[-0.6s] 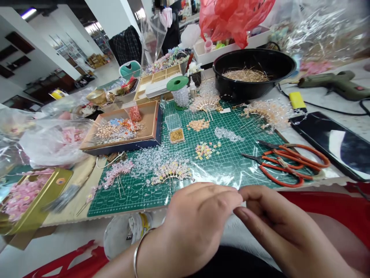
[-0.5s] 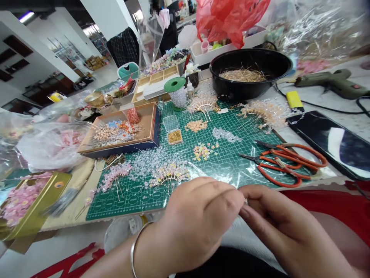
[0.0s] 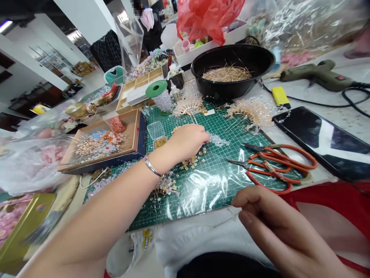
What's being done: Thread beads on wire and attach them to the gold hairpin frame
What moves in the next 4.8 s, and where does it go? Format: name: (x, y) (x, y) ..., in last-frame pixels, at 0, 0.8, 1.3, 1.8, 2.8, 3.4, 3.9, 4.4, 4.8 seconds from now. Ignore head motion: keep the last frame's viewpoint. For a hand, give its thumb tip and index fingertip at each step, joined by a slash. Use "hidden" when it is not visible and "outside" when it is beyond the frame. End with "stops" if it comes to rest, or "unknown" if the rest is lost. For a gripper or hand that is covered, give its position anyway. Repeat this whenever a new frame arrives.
thin beading wire: (236, 211) (232, 236) (208, 268) (204, 277) hidden (209, 263) outside outside outside
left hand: (203, 141)/(204, 147) (212, 226)/(207, 226) outside/(179, 272) outside (203, 168)/(208, 174) (192, 263)/(190, 233) outside/(187, 251) outside outside
right hand: (241, 209)/(235, 219) (239, 247)/(248, 273) outside outside unknown

